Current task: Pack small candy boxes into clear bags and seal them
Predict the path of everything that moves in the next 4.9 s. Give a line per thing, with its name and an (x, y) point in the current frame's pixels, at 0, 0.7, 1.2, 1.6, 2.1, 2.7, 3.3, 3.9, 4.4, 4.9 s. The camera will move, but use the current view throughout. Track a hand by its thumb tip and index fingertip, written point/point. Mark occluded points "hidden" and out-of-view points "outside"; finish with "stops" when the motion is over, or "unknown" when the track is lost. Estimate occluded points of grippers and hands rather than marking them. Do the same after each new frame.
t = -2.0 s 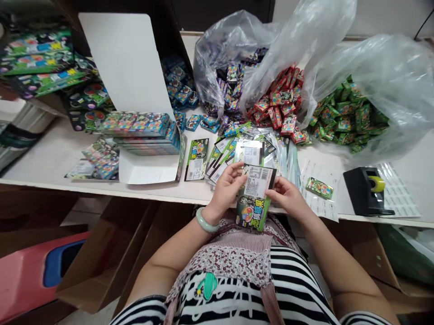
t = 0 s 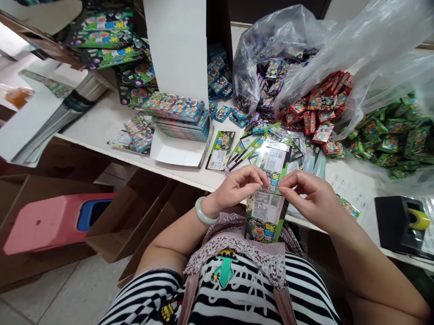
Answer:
clear bag with green and black printed card: (265, 215) (272, 210) (276, 213) (278, 210) (283, 209) (281, 211) (273, 208) (274, 210) (261, 168) (257, 174)
left hand: (263, 186)/(259, 189) (270, 187)/(270, 179) (273, 189)/(273, 187) (271, 183)/(271, 182) (274, 183)/(274, 181) (278, 185)/(277, 186) (277, 187)/(273, 185) (279, 189)/(279, 180) (245, 158)/(237, 151) (245, 172)/(236, 159)
right hand: (279, 188)/(281, 194) (289, 188)/(288, 185) (291, 195)/(290, 191) (343, 188)/(338, 178) (362, 194)/(359, 192) (322, 190)/(325, 195) (275, 180)/(284, 185) (275, 183)/(275, 180) (369, 142)/(380, 137) (388, 157)/(386, 152)

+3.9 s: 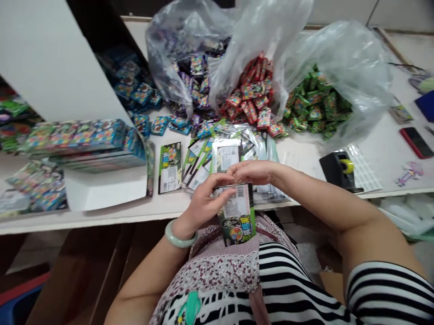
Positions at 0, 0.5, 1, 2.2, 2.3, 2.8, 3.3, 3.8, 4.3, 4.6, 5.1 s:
clear bag with green and black printed card: (236, 213) (218, 171) (218, 178) (223, 182) (222, 184) (228, 182) (225, 179) (224, 185) (221, 180) (224, 183) (219, 180)
small green candy box: hidden hidden (303, 124) (238, 179) (241, 181) (267, 164) (261, 168) (256, 181) hidden hidden hidden
left hand: (233, 191)/(230, 181) (195, 169)/(185, 164) (202, 183)/(190, 171) (236, 176)/(237, 176) (236, 178)/(237, 179) (234, 201)/(228, 166) (224, 197)/(223, 162) (224, 202)/(222, 168) (222, 198)/(215, 165) (225, 198)/(218, 167) (222, 195)/(213, 162)
right hand: (230, 185)/(229, 182) (301, 116)/(307, 110) (315, 126)/(313, 121) (246, 191)/(236, 181) (248, 192)/(237, 177) (264, 183)/(258, 161) (261, 182)/(256, 161) (261, 193)/(248, 177) (246, 187)/(241, 168) (250, 176)/(245, 160) (263, 134)/(266, 125)

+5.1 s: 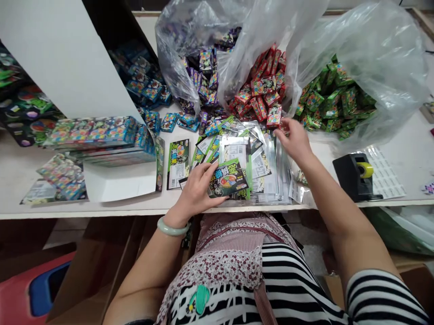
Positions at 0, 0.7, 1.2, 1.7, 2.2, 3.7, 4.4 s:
clear bag with green and black printed card: (225, 180) (212, 173) (218, 178) (220, 186) (211, 179) (190, 183) (200, 186)
small red candy box: (274, 116) (261, 148) (264, 154) (250, 181) (231, 170) hidden hidden
small purple candy box: hidden hidden hidden hidden hidden (240, 153) (226, 164)
left hand: (227, 194)/(220, 161) (217, 189)/(205, 156) (222, 194)/(215, 160) (225, 204)/(220, 167) (219, 197)/(208, 161) (201, 197)/(180, 166) (208, 204)/(194, 168)
right hand: (272, 133)/(277, 123) (271, 148)/(263, 146) (261, 169)/(260, 147) (256, 195)/(244, 176) (240, 179)/(231, 167) (239, 147)/(237, 135) (234, 180)/(217, 158)

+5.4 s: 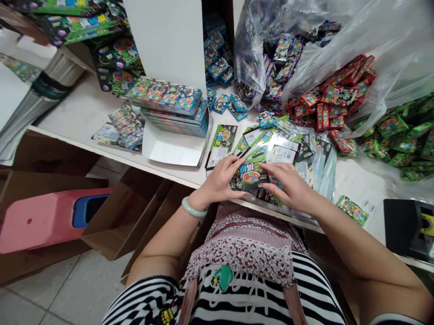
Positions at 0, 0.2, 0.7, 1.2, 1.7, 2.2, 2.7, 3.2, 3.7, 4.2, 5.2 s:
clear bag with green and black printed card: (247, 175) (239, 171) (234, 166) (233, 168) (242, 172) (256, 181) (263, 177) (279, 214) (275, 221) (275, 214) (276, 217)
small blue candy box: (267, 118) (267, 118) (267, 118) (257, 113) (293, 159) (289, 187) (281, 172) (284, 189) (281, 200) (283, 190) (285, 196)
left hand: (247, 194)/(246, 156) (244, 192)/(239, 153) (239, 187)/(231, 150) (238, 187)/(230, 150) (244, 190)/(241, 153) (253, 200)/(259, 163) (262, 196)/(257, 162) (276, 204)/(268, 181) (273, 214)/(274, 193) (270, 207)/(270, 185) (279, 198)/(276, 192)
right hand: (268, 179)/(261, 161) (276, 128)/(273, 126) (262, 114)/(271, 110) (262, 115)/(264, 106) (284, 163)/(289, 144) (288, 194)/(278, 173) (280, 190)/(281, 168) (291, 203)/(287, 188) (287, 209)/(280, 197) (294, 203)/(296, 191) (287, 196)/(289, 195)

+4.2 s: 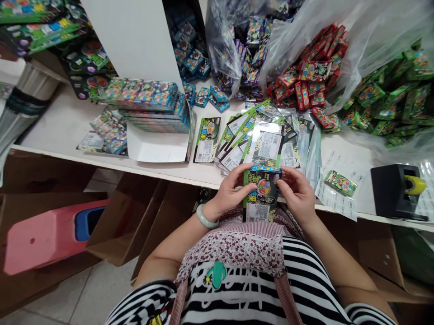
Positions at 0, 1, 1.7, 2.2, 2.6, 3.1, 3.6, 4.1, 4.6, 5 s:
left hand: (256, 188)/(253, 167) (260, 176)/(257, 171) (260, 180)/(263, 177) (261, 178)/(264, 169) (260, 175)/(263, 168) (266, 179)/(259, 174) (267, 175)/(261, 174) (256, 172)/(252, 170) (256, 173)/(251, 172) (256, 176)/(254, 177)
right hand: (278, 181)/(280, 169) (269, 174)/(271, 172) (266, 167)/(271, 172) (268, 163)/(267, 164) (267, 161)/(268, 163) (263, 163)/(270, 165) (270, 171)/(272, 173) (275, 174)/(276, 173) (268, 173)/(259, 170) (267, 177)/(259, 176)

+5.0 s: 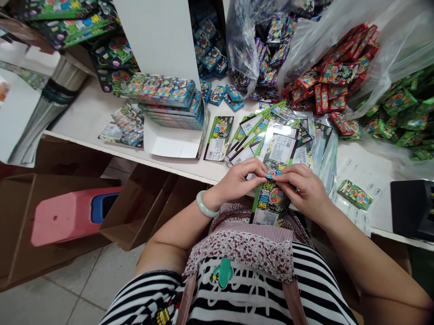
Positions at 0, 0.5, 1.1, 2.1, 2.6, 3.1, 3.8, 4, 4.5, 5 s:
clear bag with green and black printed card: (271, 200) (276, 197) (284, 198) (283, 200) (275, 196) (275, 196) (160, 86) stops
clear bag with green and black printed card: (280, 152) (280, 152) (280, 152) (280, 152) (280, 152) (280, 152) (280, 152) (280, 152) (277, 161) (279, 165)
left hand: (267, 180)/(265, 180) (268, 180)/(269, 168) (275, 173)/(273, 169) (282, 175)/(278, 174) (283, 176)/(275, 172) (280, 187)/(276, 173) (161, 98)/(168, 81) (176, 110)/(169, 82) (272, 177)/(269, 149) (270, 175)/(266, 148)
right hand: (279, 182)/(271, 180) (292, 178)/(288, 176) (379, 171)/(373, 167) (293, 172)/(297, 175) (281, 168)/(288, 171) (279, 172)/(283, 173) (278, 165)/(279, 166) (286, 148)/(284, 147) (270, 148)/(274, 131) (278, 144)/(281, 139)

